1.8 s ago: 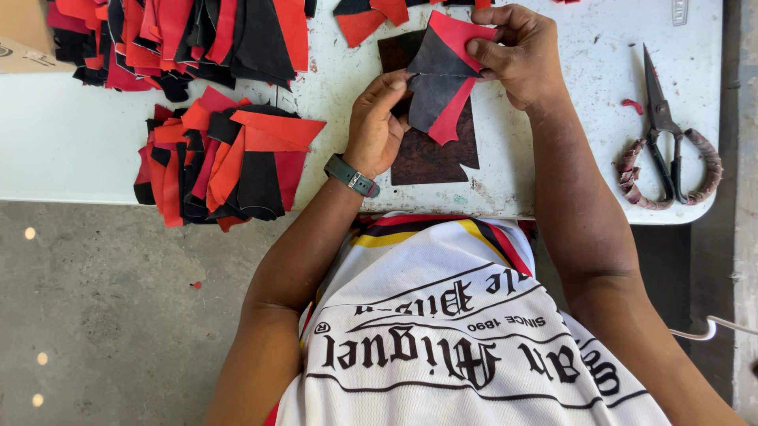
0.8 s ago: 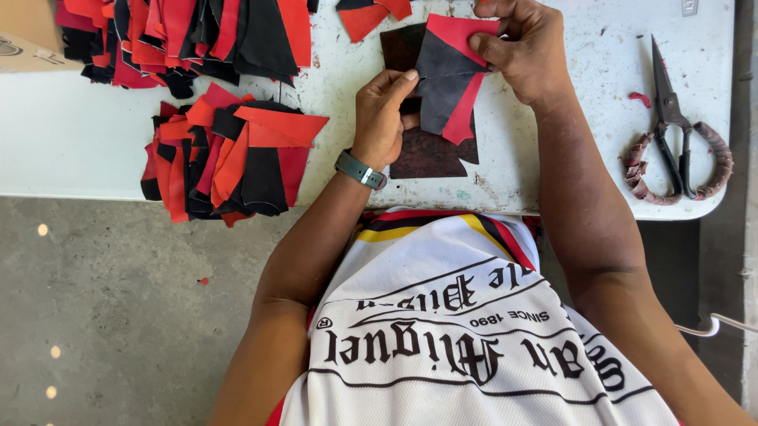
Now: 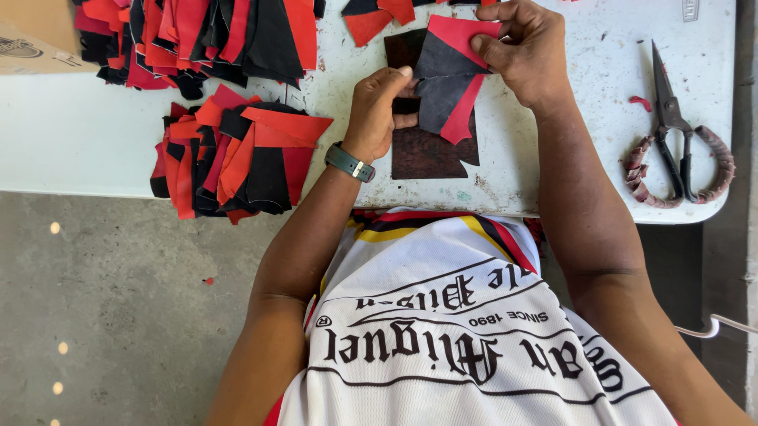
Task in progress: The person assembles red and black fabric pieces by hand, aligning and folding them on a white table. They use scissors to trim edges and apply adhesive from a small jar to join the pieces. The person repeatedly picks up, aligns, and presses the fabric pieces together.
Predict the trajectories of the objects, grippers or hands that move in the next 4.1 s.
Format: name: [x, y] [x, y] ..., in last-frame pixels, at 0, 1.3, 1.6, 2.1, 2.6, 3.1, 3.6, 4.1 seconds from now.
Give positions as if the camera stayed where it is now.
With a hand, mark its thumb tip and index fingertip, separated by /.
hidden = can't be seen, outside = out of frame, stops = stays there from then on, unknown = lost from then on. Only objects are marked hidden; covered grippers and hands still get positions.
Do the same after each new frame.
red and black fabric piece with a notched edge: [449, 106] [408, 109] [411, 113] [411, 113] [415, 117] outside outside outside
red and black fabric piece with straight edges: [456, 46] [462, 111] [460, 105] [460, 105] [463, 112] [440, 59] [425, 63] [420, 65]
left hand: [405, 71]/[413, 85] [424, 82]/[427, 73] [419, 87]/[416, 78] [380, 83]/[372, 70] [405, 119]/[393, 94] outside outside outside
right hand: [475, 40]/[481, 19] [456, 77]/[451, 65] [478, 46]/[472, 40] [504, 39]/[498, 27] [461, 99]/[468, 78] [464, 51]/[465, 19] [493, 27]/[456, 25] [502, 18]/[449, 28]

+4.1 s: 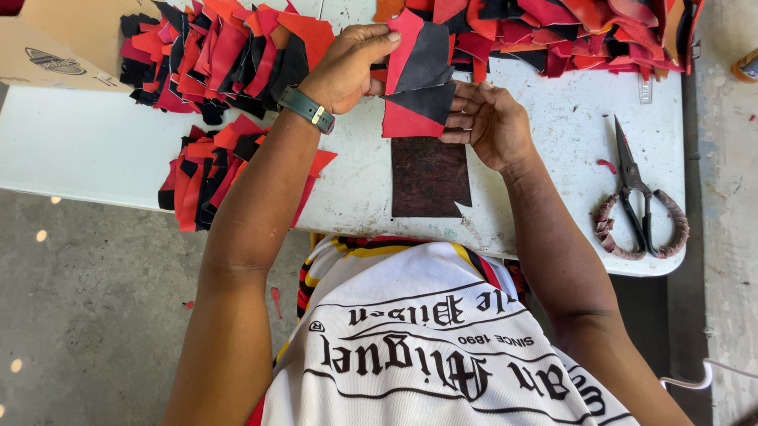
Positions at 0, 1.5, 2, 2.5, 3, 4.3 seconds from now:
red and black fabric piece with a notched edge: [418, 53] [433, 138] [416, 117] [417, 93] [436, 88] [449, 98]
red and black fabric piece with straight edges: [417, 112] [473, 151] [528, 156] stops
scissors with cloth-wrapped handles: [634, 188] [634, 188] [634, 188] [642, 193] [498, 153] [478, 156]
left hand: [396, 37]/[410, 37] [458, 134]/[443, 124] [429, 103]/[427, 102] [421, 86]/[423, 65] [445, 102]/[455, 78] [453, 105]/[465, 86]
right hand: [486, 82]/[443, 87] [474, 111]/[472, 112] [559, 118]/[565, 108] [639, 231]/[661, 223] [488, 184]/[480, 189] [453, 176]/[465, 191]

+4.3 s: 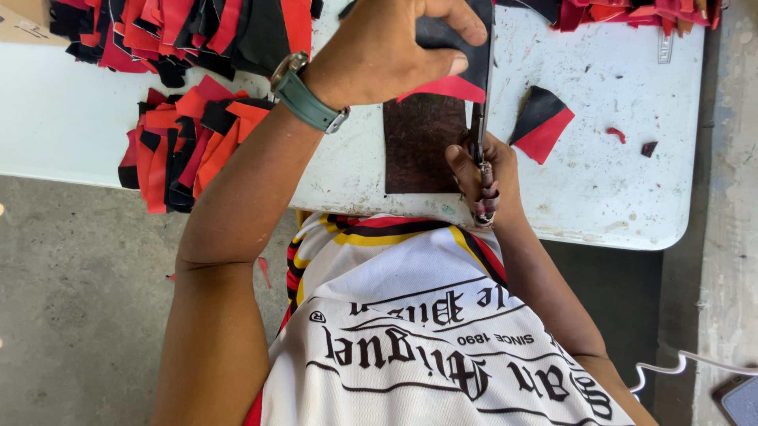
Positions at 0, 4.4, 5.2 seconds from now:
red and black fabric piece with a notched edge: [454, 57] [425, 120] [439, 115]
scissors with cloth-wrapped handles: [480, 124] hidden [627, 136]
left hand: [458, 66]/[473, 41] [424, 133]/[413, 91] [452, 93]/[451, 92]
right hand: [450, 145]/[463, 163] [515, 77]/[542, 44] [629, 111]/[615, 48]

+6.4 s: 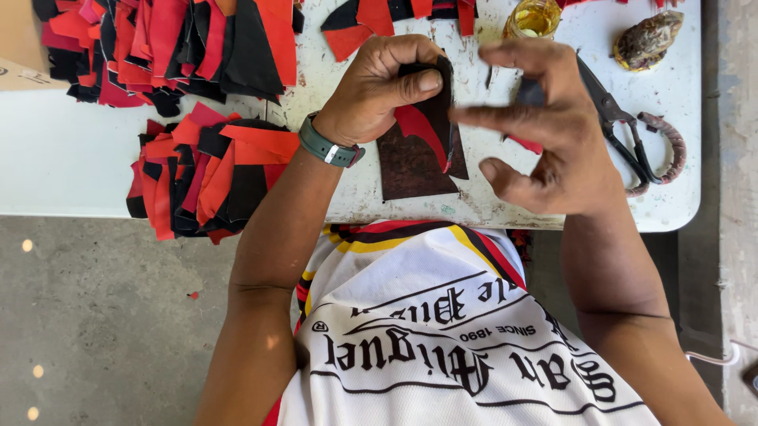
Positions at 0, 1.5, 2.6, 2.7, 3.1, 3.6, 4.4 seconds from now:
red and black fabric piece with a notched edge: [426, 116] [417, 82] [427, 72] [425, 70] [420, 73] [417, 73] [431, 111]
left hand: [435, 85]/[440, 83] [418, 50]/[421, 47] [438, 84]/[424, 50] [436, 80]/[421, 46] [428, 78]/[410, 50] [419, 74]/[404, 34] [444, 113]/[447, 90]
right hand: [490, 172]/[470, 124] [455, 173]/[458, 119] [466, 118]/[486, 68] [463, 128]/[485, 75] [468, 137]/[481, 86] [459, 148]/[482, 103] [484, 130]/[465, 55]

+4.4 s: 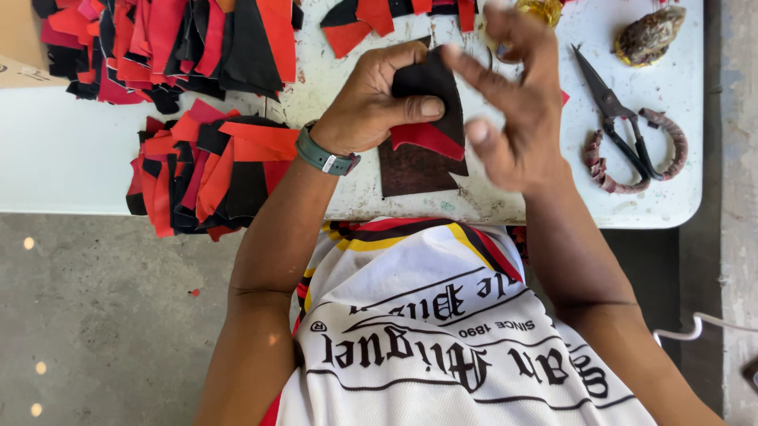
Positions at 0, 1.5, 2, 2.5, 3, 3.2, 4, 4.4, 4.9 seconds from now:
red and black fabric piece with a notched edge: [428, 106] [435, 139] stops
red and black fabric piece with straight edges: [518, 118] [518, 118] [537, 125] [485, 59] [483, 50] [494, 52] [479, 58] [474, 56] [451, 49]
left hand: [442, 109]/[445, 86] [420, 77]/[415, 65] [537, 100]/[536, 97] [442, 68]/[433, 39] [437, 104]/[449, 49] [440, 106]/[453, 49] [436, 104]/[449, 48] [435, 98]/[448, 44] [426, 90]/[436, 39]

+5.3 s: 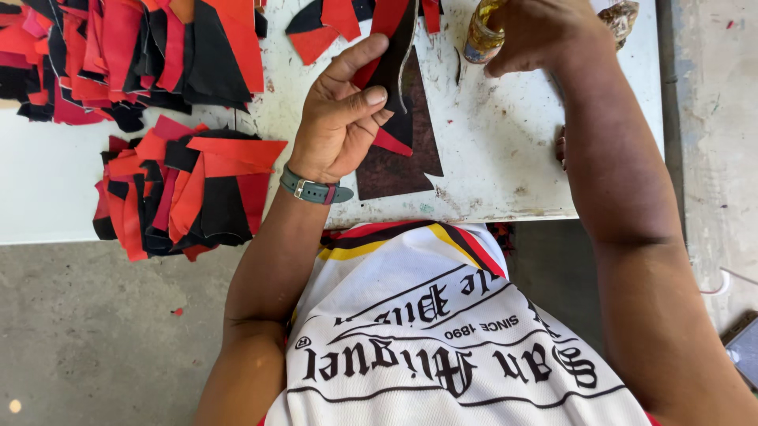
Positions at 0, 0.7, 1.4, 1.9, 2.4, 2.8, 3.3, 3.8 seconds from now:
red and black fabric piece with straight edges: [391, 47] [424, 41] [421, 44] [410, 44] [420, 74] [456, 139] [449, 130] [449, 130]
small glass jar of adhesive: [483, 33] [483, 33] [483, 33] [483, 33] [483, 33] [483, 33] [478, 39] [521, 53]
glue-encrusted jar lid: [618, 22] [618, 22] [618, 22] [618, 22] [618, 22] [602, 29] [504, 6] [545, 15]
left hand: [376, 97]/[377, 46] [409, 90]/[416, 42] [403, 93]/[411, 48] [397, 88]/[405, 36] [400, 120]/[415, 72] [445, 124]/[452, 114] [484, 63]/outside [486, 88]/[494, 67]
right hand: [493, 76]/[497, 32] [466, 138]/[452, 76] [462, 119]/[453, 56] [434, 162]/[414, 125] [473, 89]/[468, 30] [594, 47]/[632, 3] [509, 20]/outside [552, 40]/outside

